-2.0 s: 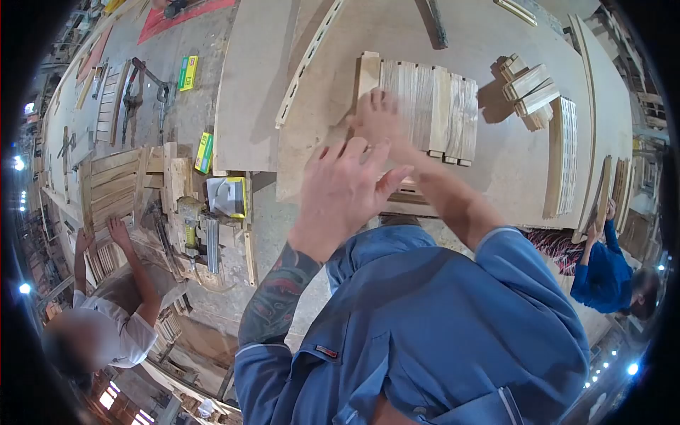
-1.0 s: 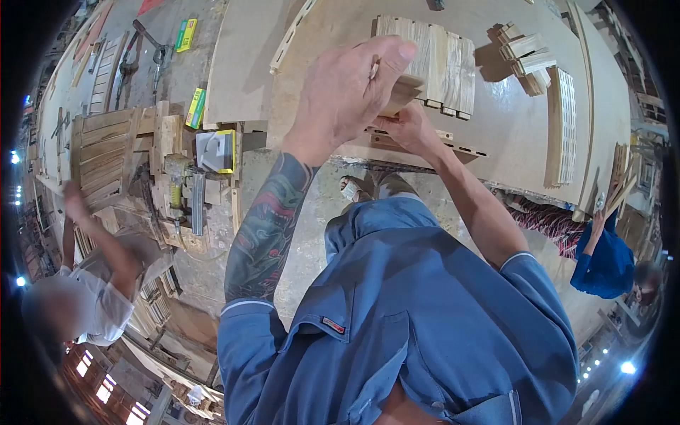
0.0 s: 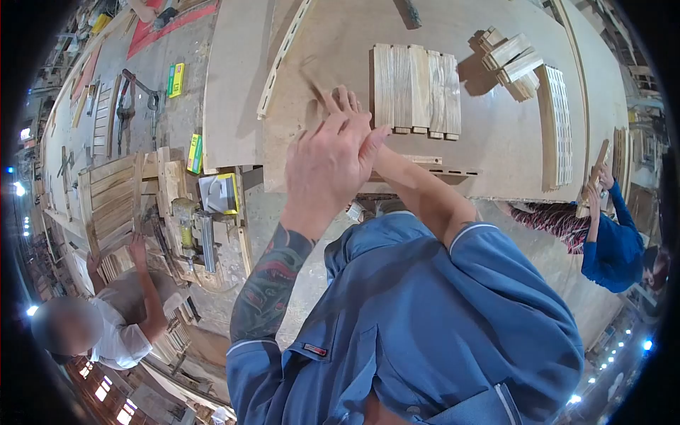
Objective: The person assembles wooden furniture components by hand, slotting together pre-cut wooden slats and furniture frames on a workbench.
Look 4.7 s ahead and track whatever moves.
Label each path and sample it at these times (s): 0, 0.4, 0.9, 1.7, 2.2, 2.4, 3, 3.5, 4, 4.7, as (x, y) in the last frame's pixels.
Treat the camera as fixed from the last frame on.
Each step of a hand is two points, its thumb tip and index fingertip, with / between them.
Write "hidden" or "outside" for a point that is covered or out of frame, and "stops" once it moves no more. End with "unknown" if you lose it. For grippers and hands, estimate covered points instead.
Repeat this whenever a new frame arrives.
wooden slat: (325, 90) (399, 132) (382, 176) hidden hidden hidden hidden hidden hidden hidden
wooden slat: (384, 87) (384, 87) (384, 87) (384, 87) (384, 87) (384, 87) (384, 87) (400, 79) (444, 170) hidden
wooden slat: (402, 88) (402, 88) (402, 88) (394, 85) (426, 134) (417, 157) hidden hidden hidden hidden
left hand: (379, 135)/(365, 122) (380, 140)/(368, 121) (395, 140)/(373, 120) (404, 154)/(373, 129) (397, 161)/(369, 139) (399, 159)/(372, 139) (450, 165)/(430, 143) (450, 156)/(428, 140) (438, 149)/(426, 132) (484, 141)/(461, 136)
right hand: (323, 119)/(329, 91) (380, 142)/(381, 131) (376, 178)/(373, 166) (380, 114)/(390, 93) (404, 146)/(402, 137) (397, 166)/(394, 155) (392, 169)/(388, 153) (399, 110)/(401, 105) (418, 175)/(417, 158) (452, 114)/(468, 110)

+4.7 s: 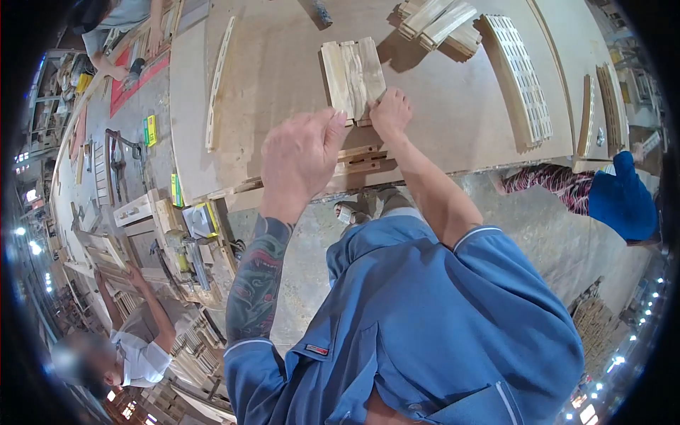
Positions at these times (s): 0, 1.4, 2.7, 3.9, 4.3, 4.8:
wooden slat: (337, 82) (290, 98) hidden (389, 140) hidden hidden
wooden slat: (373, 74) (354, 80) (354, 80) (420, 132) hidden hidden
slotted wooden rail with end slat: (340, 161) (340, 161) (340, 161) (321, 158) (327, 162) (317, 163)
left hand: (341, 115)/(331, 119) (374, 137)/(354, 128) (380, 138)/(354, 121) (353, 133)/(322, 121) (498, 146)/(457, 137) (491, 149)/(449, 144)
right hand: (377, 97)/(394, 88) (318, 115)/(302, 96) (366, 100)/(370, 81) (406, 151)/(405, 144) (409, 152)/(407, 144) (411, 156)/(409, 146)

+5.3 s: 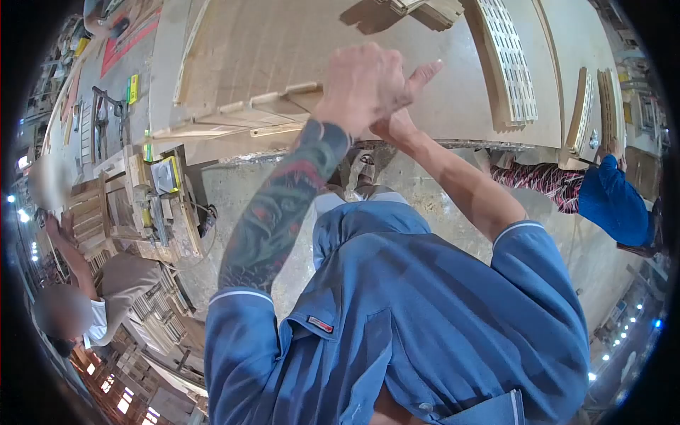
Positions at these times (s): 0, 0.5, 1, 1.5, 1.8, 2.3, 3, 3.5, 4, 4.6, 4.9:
wooden slat: (216, 120) (205, 118) (212, 71) (186, 87) (195, 105) (186, 102) (204, 144) (187, 90) (171, 32) stops
wooden slat: (246, 115) (222, 105) (225, 66) (194, 71) (209, 90) (202, 87) (216, 138) (195, 75) (180, 20) stops
wooden slat: (307, 99) (279, 83) (268, 44) (247, 47) (275, 81) (271, 82) (258, 116) (223, 52) (203, 0) outside outside
wooden slat: (276, 107) (249, 96) (244, 57) (209, 49) (229, 69) (245, 95) (234, 130) (209, 65) (191, 11) stops
wooden slat: hidden (311, 75) (313, 30) (302, 30) (324, 50) (327, 54) (301, 87) (246, 23) outside stops
wooden slat: (294, 76) (284, 58) (277, 45) (265, 48) (292, 74) (295, 78) (266, 104) (225, 36) outside stops
wooden slat: hidden (354, 71) (342, 24) (336, 19) (358, 40) (359, 45) (320, 68) (259, 9) outside stops
slotted wooden rail with end slat: (287, 124) (282, 127) (274, 104) (278, 103) (278, 106) (283, 103) (233, 89) (192, 41) outside stops
curved slotted wooden rail: (189, 49) (189, 49) (189, 49) (189, 49) (189, 49) (189, 49) (189, 49) (189, 49) outside hidden hidden
left hand: (444, 72)/(394, 77) (140, 155)/(149, 126) (292, 216)/(293, 212) (214, 99)/(186, 80) (304, 34)/(291, 26) (317, 39)/(301, 29) (221, 176)/(218, 163) (224, 98)/(210, 82) (195, 28)/(176, 23) (265, 74)/(252, 62) (393, 83)/(384, 70)
right hand: (363, 107)/(362, 97) (362, 115)/(357, 103) (355, 85)/(360, 82) (352, 79)/(352, 72) (361, 75)/(358, 67) (359, 35)/outside (332, 101)/(315, 91) (290, 40)/(286, 16) (294, 65)/(302, 41) (462, 88)/(479, 84) (507, 120)/(524, 124)

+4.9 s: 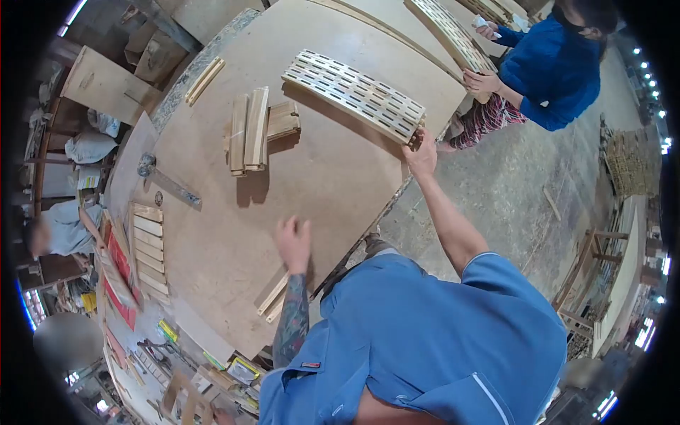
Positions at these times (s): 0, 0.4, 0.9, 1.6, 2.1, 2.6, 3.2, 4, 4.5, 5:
pair of slotted wooden rails: (350, 104) (330, 136) (255, 289) (186, 237) (215, 162) stops
wide slotted wooden frame rail: hidden hidden hidden (188, 370) (188, 370) (191, 310) (142, 356) (140, 330) (134, 316) (136, 314)
pale tenoned wooden slat: hidden hidden hidden (181, 337) (181, 337) (222, 289) (146, 356) (142, 300) (202, 356) (202, 356)
pale tenoned wooden slat: hidden hidden hidden (198, 357) (198, 357) (230, 318) (174, 361) (191, 323) (204, 290) (235, 202)
pale tenoned wooden slat: hidden hidden hidden (213, 377) (213, 377) (237, 341) (182, 380) (178, 365) (166, 359) (179, 342)
left hand: (308, 224)/(295, 218) (365, 161)/(335, 163) (278, 332)/(263, 323) (186, 255)/(185, 253) (229, 173)/(214, 181) (200, 325)/(204, 328) (161, 358)/(162, 348) (125, 299)/(136, 292) (114, 298)/(135, 292) (111, 313)/(130, 302)
right hand: (404, 144)/(420, 128) (368, 218)/(377, 205) (330, 255)/(333, 247) (273, 299)/(275, 291) (296, 263)/(300, 256) (266, 262)/(268, 257) (186, 328)/(173, 306) (224, 257)/(240, 236) (242, 277)/(237, 251) (285, 230)/(288, 220)

